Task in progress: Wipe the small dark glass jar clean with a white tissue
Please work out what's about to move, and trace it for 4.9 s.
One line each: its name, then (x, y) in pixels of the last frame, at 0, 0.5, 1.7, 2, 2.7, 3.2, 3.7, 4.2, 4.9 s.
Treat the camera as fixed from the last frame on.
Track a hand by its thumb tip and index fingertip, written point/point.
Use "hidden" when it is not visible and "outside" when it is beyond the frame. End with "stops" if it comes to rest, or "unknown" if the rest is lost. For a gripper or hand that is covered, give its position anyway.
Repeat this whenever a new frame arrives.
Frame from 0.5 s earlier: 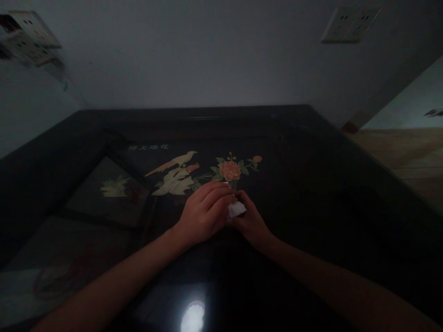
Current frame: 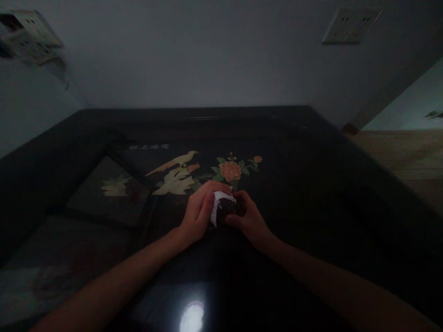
small dark glass jar: (227, 211) (226, 212) (226, 208) (237, 215) (222, 206) (235, 204) (226, 204) (224, 205) (222, 208)
white tissue: (218, 201) (216, 201) (214, 200) (234, 207) (215, 184) (225, 195) (213, 191) (233, 204) (217, 183)
left hand: (212, 192)/(230, 196) (209, 195)/(227, 196) (213, 189)/(227, 191) (230, 206)/(239, 203) (212, 183)/(226, 187) (219, 200)/(228, 183) (211, 186)/(222, 183) (226, 207)/(236, 197) (212, 183)/(224, 186)
right hand: (222, 219)/(231, 200) (220, 225)/(229, 199) (219, 227)/(230, 198) (216, 228)/(230, 201) (222, 224)/(230, 197) (224, 211)/(235, 192) (222, 220)/(232, 197) (223, 218)/(233, 199) (222, 226)/(231, 199)

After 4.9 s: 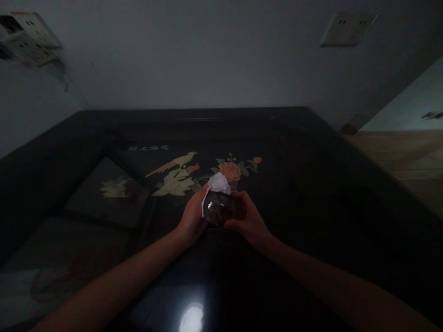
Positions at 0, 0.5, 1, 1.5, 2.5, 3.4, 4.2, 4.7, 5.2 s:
small dark glass jar: (221, 208) (222, 209) (223, 209) (232, 210) (220, 207) (230, 204) (224, 206) (231, 208) (225, 209)
white tissue: (217, 184) (234, 209) (216, 187) (225, 199) (216, 184) (217, 199) (211, 195) (222, 203) (209, 201)
left hand: (212, 184)/(224, 187) (226, 209)/(239, 204) (211, 185)/(220, 189) (219, 200)/(231, 194) (213, 183)/(224, 184) (220, 196)/(228, 190) (211, 185)/(227, 187) (217, 200)/(231, 196) (210, 187)/(225, 191)

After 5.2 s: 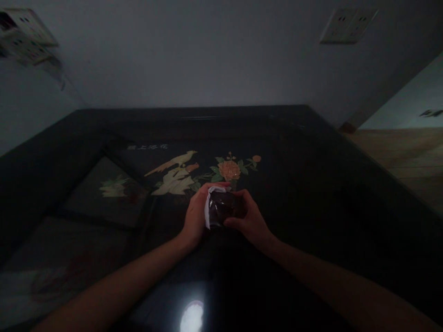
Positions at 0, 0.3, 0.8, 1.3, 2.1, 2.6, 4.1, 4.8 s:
small dark glass jar: (224, 207) (219, 206) (233, 212) (218, 207) (231, 212) (219, 206) (226, 208) (219, 208)
white tissue: (209, 200) (211, 187) (228, 207) (214, 185) (224, 205) (214, 184) (215, 198) (215, 186)
left hand: (209, 186)/(225, 190) (210, 186)/(227, 189) (223, 205)/(237, 203) (212, 187)/(226, 188) (219, 200)/(235, 200) (213, 187)/(226, 191) (213, 190)/(228, 191) (211, 185)/(226, 186)

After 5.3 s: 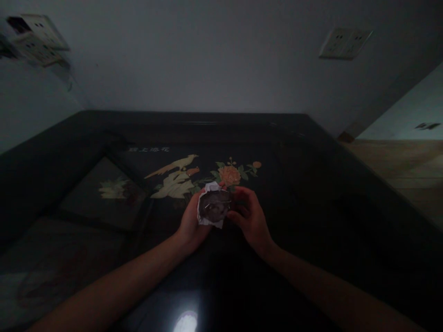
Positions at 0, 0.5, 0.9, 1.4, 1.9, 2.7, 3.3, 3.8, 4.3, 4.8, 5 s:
small dark glass jar: (217, 205) (220, 200) (227, 206) (228, 212) (224, 213) (216, 215) (234, 212) (221, 208) (219, 210) stops
white tissue: (208, 191) (207, 206) (211, 204) (219, 204) (231, 211) (214, 192) (224, 207) (208, 199) (230, 214) (211, 189) (217, 195)
left hand: (209, 189)/(221, 184) (206, 187)/(213, 180) (208, 192)/(221, 189) (215, 202)/(231, 196) (224, 211)/(240, 205) (210, 188)/(222, 192) (220, 205)/(234, 195) (210, 185)/(225, 188) (223, 210)/(238, 208) (209, 186)/(225, 193) unknown
right hand: (225, 211)/(234, 191) (231, 202)/(229, 195) (224, 213)/(228, 192) (227, 216)/(224, 199) (226, 216)/(223, 203) (215, 237)/(220, 196) (230, 213)/(224, 199) (227, 217)/(221, 196) (224, 217)/(220, 201) (227, 223)/(216, 200) (227, 223)/(217, 200)

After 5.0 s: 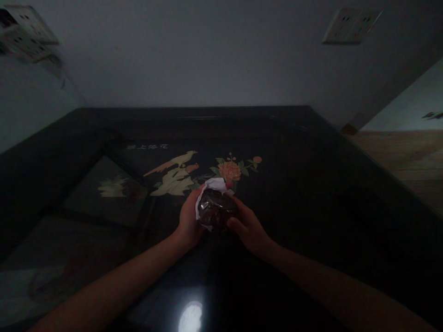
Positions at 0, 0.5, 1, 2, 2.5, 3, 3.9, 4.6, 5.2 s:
small dark glass jar: (217, 208) (217, 208) (218, 208) (227, 210) (218, 209) (218, 210) (218, 211) (225, 212) (222, 212)
white tissue: (216, 192) (234, 212) (210, 187) (215, 206) (212, 184) (238, 215) hidden (211, 205) (208, 197)
right hand: (226, 220)/(216, 197) (222, 213)/(219, 203) (224, 218)/(217, 198) (222, 213)/(221, 202) (223, 218)/(218, 198) (221, 217)/(221, 210) (224, 220)/(217, 198) stops

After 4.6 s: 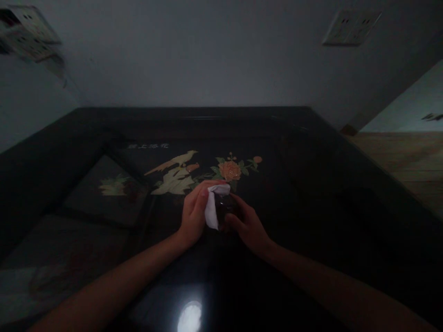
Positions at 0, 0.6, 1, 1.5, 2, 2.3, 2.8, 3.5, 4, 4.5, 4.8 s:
white tissue: (212, 204) (209, 196) (231, 209) (212, 185) (232, 209) (221, 209) (217, 205) (211, 200) (214, 187) (220, 212) (213, 185)
left hand: (208, 187)/(224, 188) (206, 186)/(221, 186) (223, 206)/(239, 203) (210, 182)/(228, 187) (225, 206)/(239, 201) (217, 195)/(234, 195) unknown

